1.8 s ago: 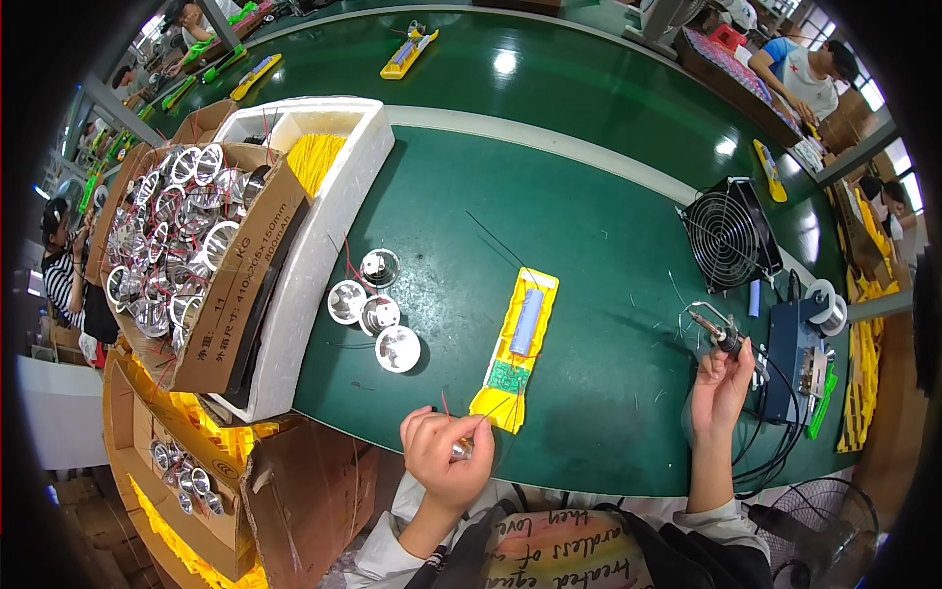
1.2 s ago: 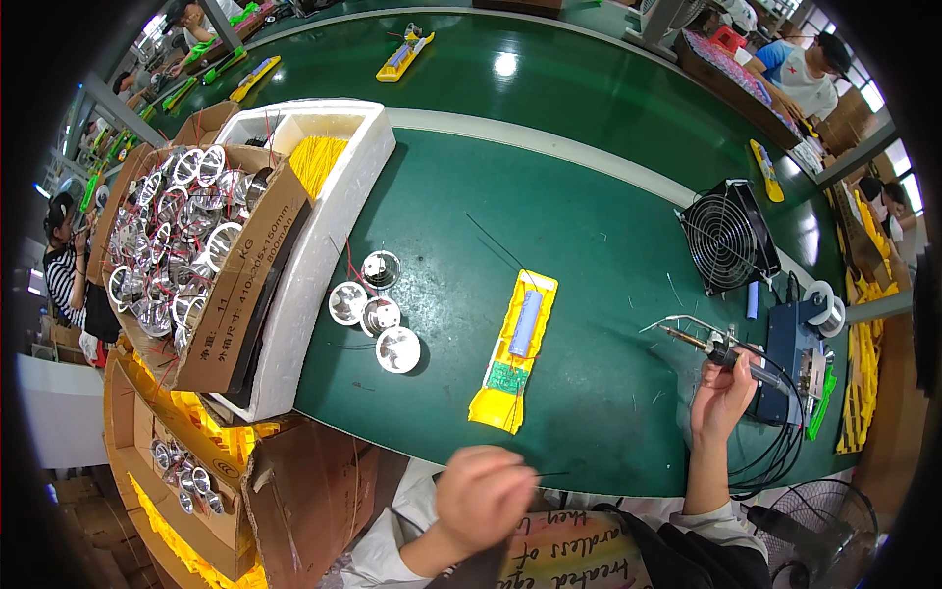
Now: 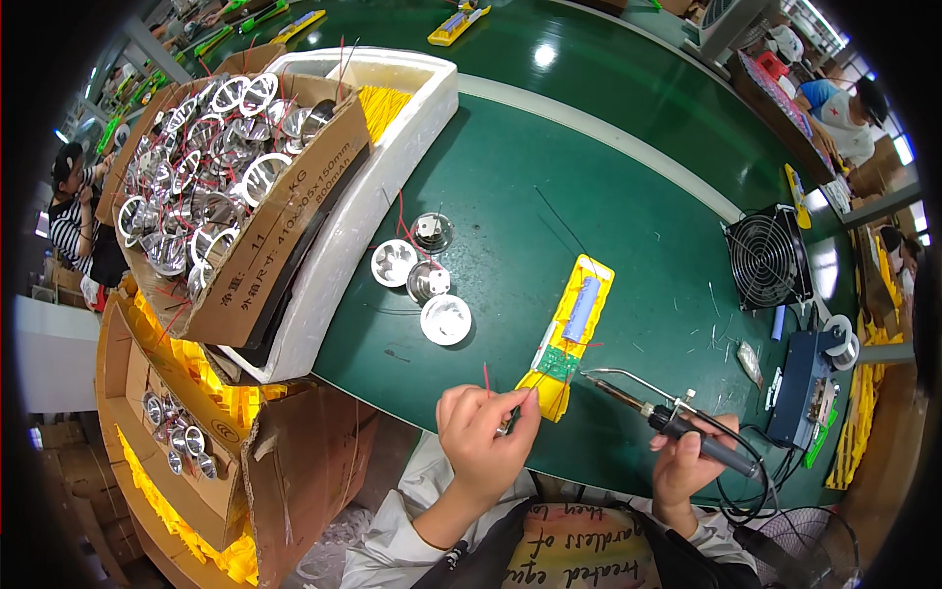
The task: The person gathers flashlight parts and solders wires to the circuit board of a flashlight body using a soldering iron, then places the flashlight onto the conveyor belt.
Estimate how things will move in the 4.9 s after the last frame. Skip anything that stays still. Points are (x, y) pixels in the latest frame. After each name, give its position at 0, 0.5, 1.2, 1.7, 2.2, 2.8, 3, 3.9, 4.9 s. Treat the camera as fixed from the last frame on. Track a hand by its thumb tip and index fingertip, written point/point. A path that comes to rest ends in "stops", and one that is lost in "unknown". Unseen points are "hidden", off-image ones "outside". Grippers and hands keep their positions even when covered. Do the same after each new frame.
soldering iron with solder feed tube: (674, 423) (639, 420) (638, 420) (670, 427) (700, 413) (700, 415) (702, 418) (656, 418) (658, 420)
left hand: (521, 396)/(521, 393) (528, 399)/(528, 399) (528, 400)/(530, 401) (531, 400)/(530, 398) (529, 401)/(526, 389) (536, 424)/(535, 412) (544, 423)/(540, 417) (547, 400)/(549, 402) (546, 399)/(546, 403)
right hand: (694, 437)/(701, 421) (645, 436)/(667, 421) (644, 434)/(664, 421) (684, 438)/(696, 425) (714, 421)/(722, 416) (718, 422)/(725, 416) (721, 426)/(726, 417) (672, 420)/(687, 414) (674, 425)/(691, 417)

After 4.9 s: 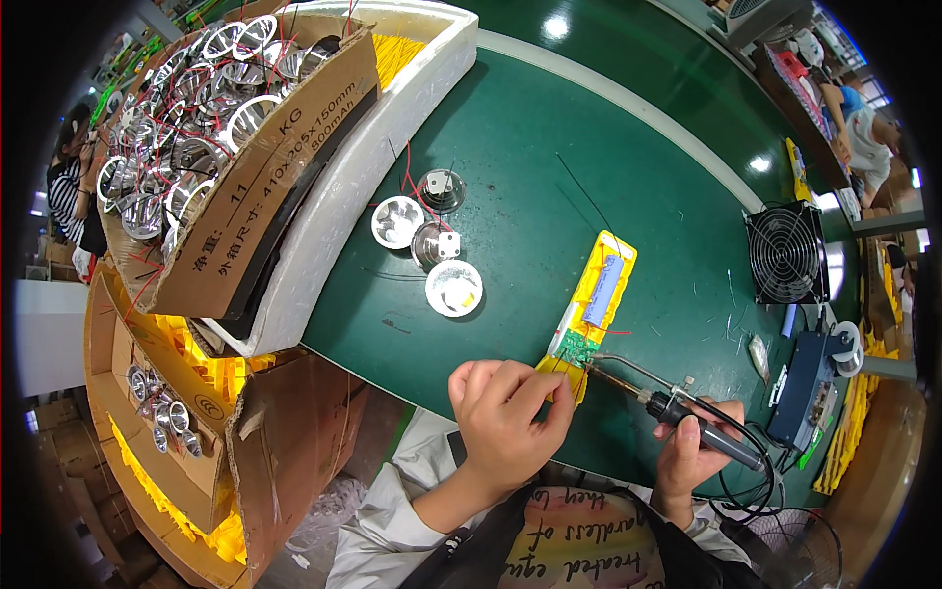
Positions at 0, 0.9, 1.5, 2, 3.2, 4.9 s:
yellow flashlight body with battery and circuit board: (592, 317) (584, 352) (569, 388) (551, 369) (525, 386) (527, 390)
soldering iron with solder feed tube: (671, 411) (772, 411) (787, 409) (771, 396) (744, 415) (656, 404)
silver reflector cup with wires: hidden hidden (511, 291) (614, 286) (612, 320) (612, 320)
left hand: (555, 380)/(556, 385) (547, 361)/(567, 331) (576, 415)/(534, 354) (523, 409)/(547, 344) (525, 410)/(531, 406) unknown
right hand: (688, 419)/(703, 411) (783, 420)/(787, 418) (790, 400)/(788, 392) (777, 393)/(777, 393) (761, 427)/(771, 413) (669, 404)/(688, 395)

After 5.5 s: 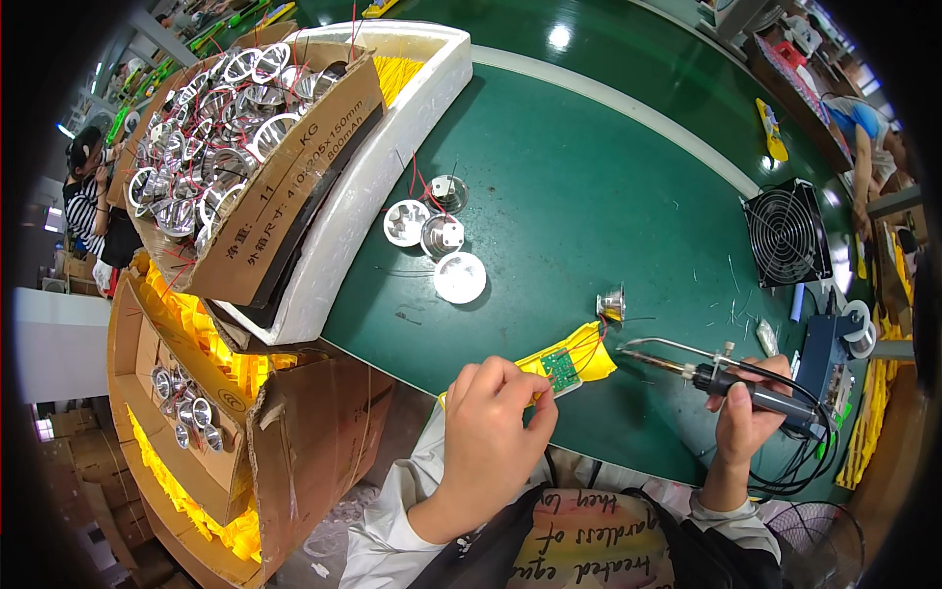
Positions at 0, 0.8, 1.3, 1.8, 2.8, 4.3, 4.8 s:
soldering iron with solder feed tube: (718, 381) (751, 373) (750, 370) (748, 371) (673, 384) (666, 382) (704, 371)
left hand: (540, 395)/(540, 388) (531, 398)/(531, 385) (459, 481)/(493, 464) (508, 420)/(516, 407) (527, 411)/(528, 404) stops
right hand: (733, 384)/(746, 375) (765, 371)/(772, 374) (765, 370)/(771, 370) (767, 373)/(777, 366) (689, 381)/(708, 369) (682, 382)/(700, 368) (722, 368)/(731, 358)

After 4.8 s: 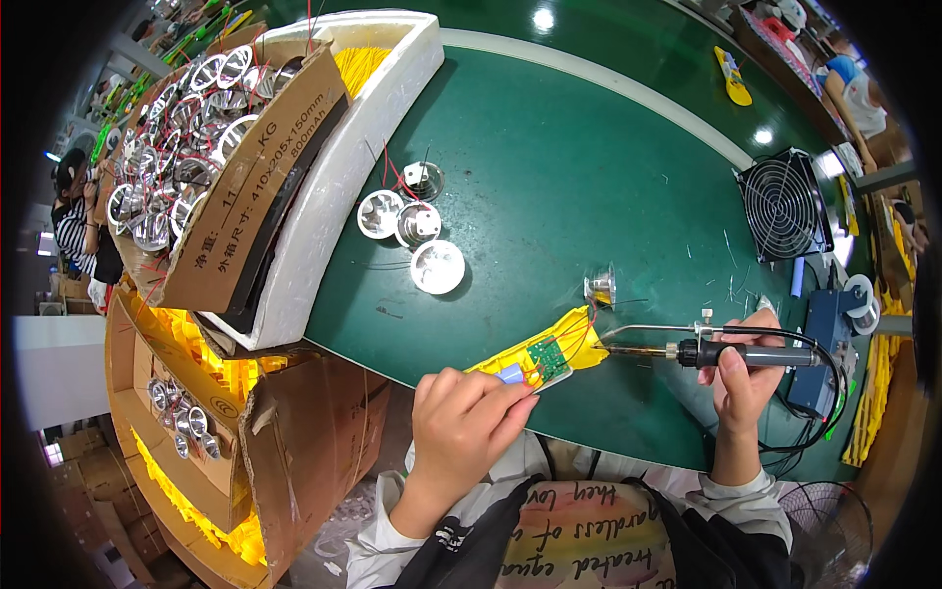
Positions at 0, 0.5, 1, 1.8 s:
yellow flashlight body with battery and circuit board: (525, 365) (525, 365) (520, 370) (555, 8)
soldering iron with solder feed tube: (704, 353) (694, 354) (759, 336) (750, 342)
silver reflector cup with wires: (601, 287) (601, 287) (600, 292) outside
left hand: (522, 401)/(520, 394) (512, 392)/(515, 391) (500, 390)/(495, 357) (561, 23)/(541, 6)
right hand: (722, 350)/(732, 339) (713, 349)/(727, 334) (775, 336)/(780, 332) (753, 347)/(757, 338)

